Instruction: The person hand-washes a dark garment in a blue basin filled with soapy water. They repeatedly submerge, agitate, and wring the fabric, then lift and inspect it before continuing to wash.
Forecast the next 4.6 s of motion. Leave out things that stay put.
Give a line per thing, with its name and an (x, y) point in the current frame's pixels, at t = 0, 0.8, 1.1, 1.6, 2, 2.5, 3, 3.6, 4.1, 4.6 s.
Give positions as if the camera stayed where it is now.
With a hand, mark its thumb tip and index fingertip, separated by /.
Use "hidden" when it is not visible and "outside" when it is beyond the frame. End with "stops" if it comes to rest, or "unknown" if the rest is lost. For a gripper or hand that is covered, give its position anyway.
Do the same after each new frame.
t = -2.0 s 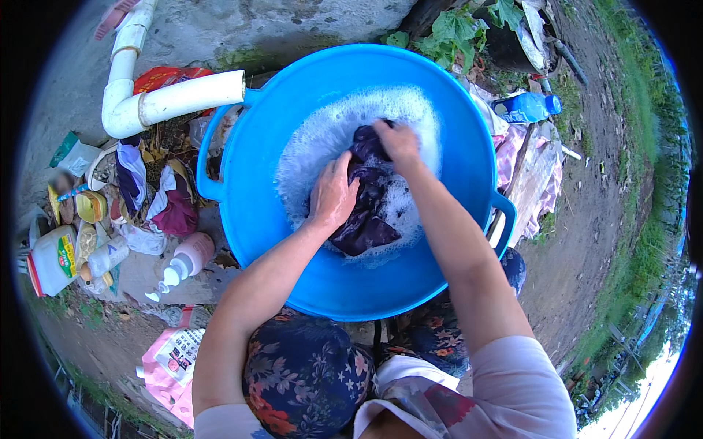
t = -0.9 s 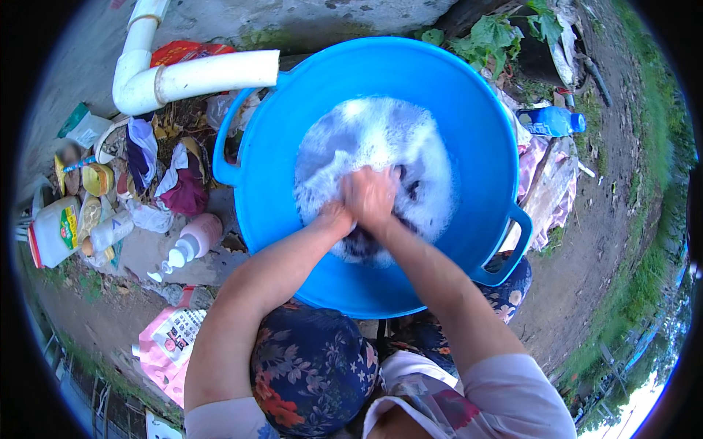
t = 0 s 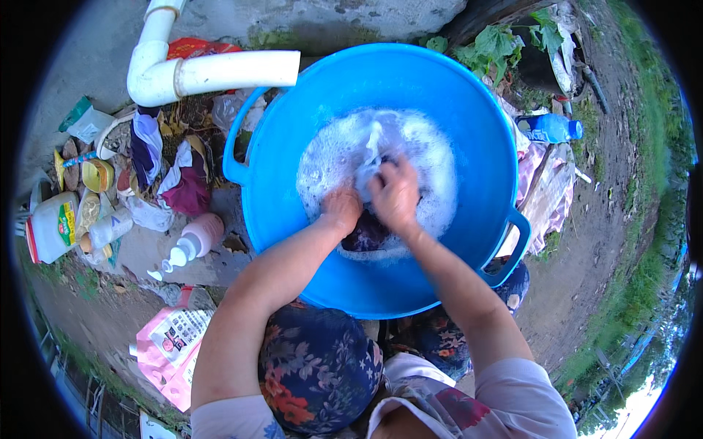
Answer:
dark purple garment: (370, 214) (399, 175) (375, 182) (394, 176) (380, 176) (372, 181) (368, 185) (351, 197) (370, 183) (408, 193)
left hand: (360, 196)/(354, 179) (404, 214)/(379, 155) (374, 211)/(372, 166) (382, 181)/(370, 145) (361, 209)/(370, 181) (365, 206)/(364, 168) (366, 204)/(358, 161) (365, 204)/(367, 171) (363, 195)/(358, 174) (391, 200)/(364, 157)
right hand: (376, 170)/(376, 162) (435, 126)/(445, 123) (375, 189)/(386, 184) (407, 131)/(426, 124) (336, 192)/(346, 182) (368, 173)/(382, 159) (363, 183)/(376, 171) (349, 191)/(359, 176) (366, 181)/(380, 162) (412, 147)/(422, 144)

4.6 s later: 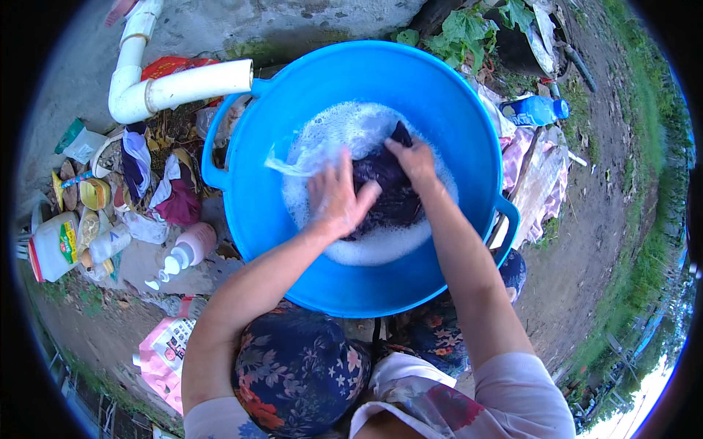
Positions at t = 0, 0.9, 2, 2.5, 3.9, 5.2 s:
dark purple garment: (387, 189) (354, 188) (363, 174) (361, 195) (363, 184) (369, 183)
left hand: (370, 198)/(339, 159) (347, 209)/(343, 178) (355, 205)/(342, 157) (341, 146)/(306, 128) (353, 192)/(353, 171) (364, 217)/(350, 160)
right hand: (386, 143)/(397, 139) (353, 159)/(356, 146) (364, 129)/(372, 127) (363, 164)/(375, 141) (366, 125)/(379, 127) (364, 135)/(376, 131)

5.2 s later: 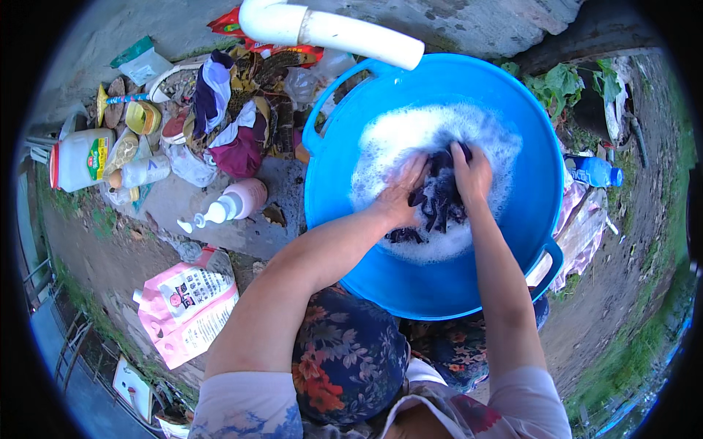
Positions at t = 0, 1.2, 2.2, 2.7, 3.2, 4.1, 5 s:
dark purple garment: (438, 192) (438, 185) (427, 190) (400, 200) (404, 204) (439, 184) (439, 175)
left hand: (423, 222)/(427, 165) (413, 223)/(412, 183) (395, 217)/(390, 195) (403, 201)/(409, 179) (414, 206)/(420, 173) (415, 207)/(414, 170) (422, 194)/(427, 167)
right hand: (450, 147)/(458, 147) (469, 182)/(463, 164) (413, 346)/(396, 351) (389, 194)/(405, 178) (396, 189)/(411, 177) (446, 166)/(454, 156) (447, 132)/(454, 134)

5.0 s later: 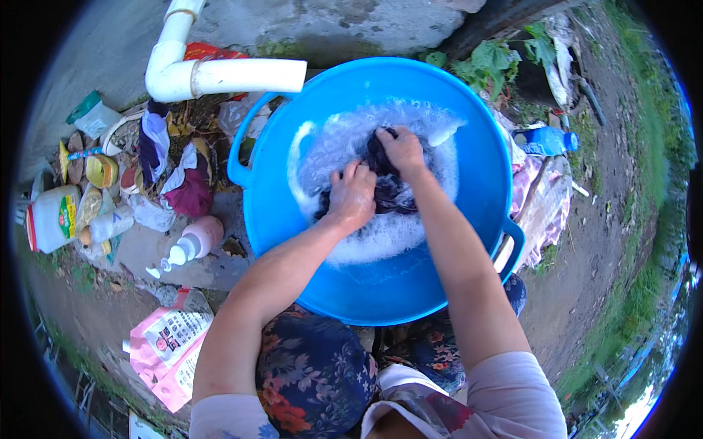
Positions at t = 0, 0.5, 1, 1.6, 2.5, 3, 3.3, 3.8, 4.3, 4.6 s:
dark purple garment: (383, 179) (379, 182) (377, 176) (372, 194) (364, 201) (387, 190) (380, 200) (391, 174) stops
left hand: (370, 201)/(370, 174) (384, 213)/(369, 176) (366, 169)/(363, 171) (372, 155)/(361, 172) (365, 223)/(356, 186) (361, 165)/(357, 153) (350, 134)/(339, 117) (350, 135)/(353, 124) (355, 144)/(363, 129) (361, 149)/(363, 131)
right hand: (383, 135)/(392, 135) (375, 174)/(383, 170) (396, 162)/(408, 146) (416, 184)/(405, 166) (364, 189)/(378, 182) (421, 160)/(424, 160) (416, 223)/(426, 192) (457, 186)/(458, 145) (433, 191)/(440, 166) (434, 176)/(436, 160)

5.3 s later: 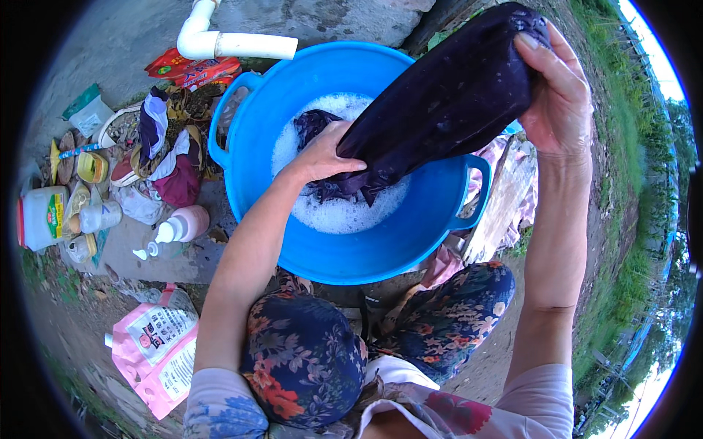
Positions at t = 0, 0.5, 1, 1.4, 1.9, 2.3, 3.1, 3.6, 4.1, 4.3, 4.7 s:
dark purple garment: (434, 110) (435, 147) (369, 147) (365, 152) (353, 175) (351, 152) (365, 167) (353, 173) (364, 158) (355, 183) (358, 152)
left hand: (363, 174)/(356, 121) (351, 195)/(355, 173) (326, 106)/(340, 59) (351, 138)/(355, 147) (335, 210)/(334, 170) (352, 215)/(344, 176) (354, 183)/(329, 142) (346, 210)/(334, 166) (348, 179)/(345, 144) (337, 188)/(326, 168) (352, 131)/(345, 113)
right hand: (540, 42)/(521, 13) (532, 72)/(524, 49) (391, 148)/(390, 109) (402, 97)/(404, 89) (359, 169)/(362, 156) (355, 129)/(364, 121) (375, 132)/(389, 135) (352, 133)/(358, 126) (368, 138)/(379, 137) (349, 206)/(355, 182) (353, 176)/(370, 159)

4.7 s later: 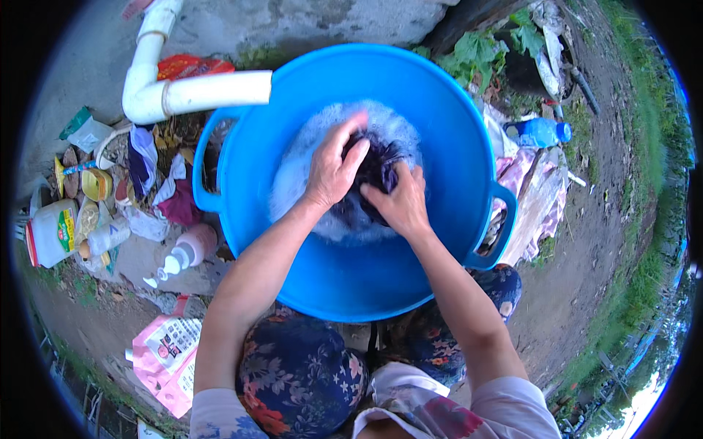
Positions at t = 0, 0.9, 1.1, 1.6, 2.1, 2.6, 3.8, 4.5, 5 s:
dark purple garment: (371, 170) (365, 198) (357, 206) (367, 163) (349, 204) (350, 216) (371, 196) (369, 211) (378, 190)
left hand: (363, 148)/(355, 125) (351, 203)/(350, 169) (352, 209)/(348, 178) (365, 185)/(353, 160) (362, 220)/(357, 185) (348, 213)/(340, 184) (354, 231)/(341, 186) (355, 211)/(349, 188) (360, 215)/(377, 175)
right hand: (366, 196)/(385, 174) (361, 151)/(374, 147) (360, 188)/(370, 177) (405, 104)/(385, 114) (331, 211)/(342, 201) (344, 200)/(363, 179) (379, 164)/(386, 157) (333, 193)/(348, 163) (390, 144)/(407, 141)

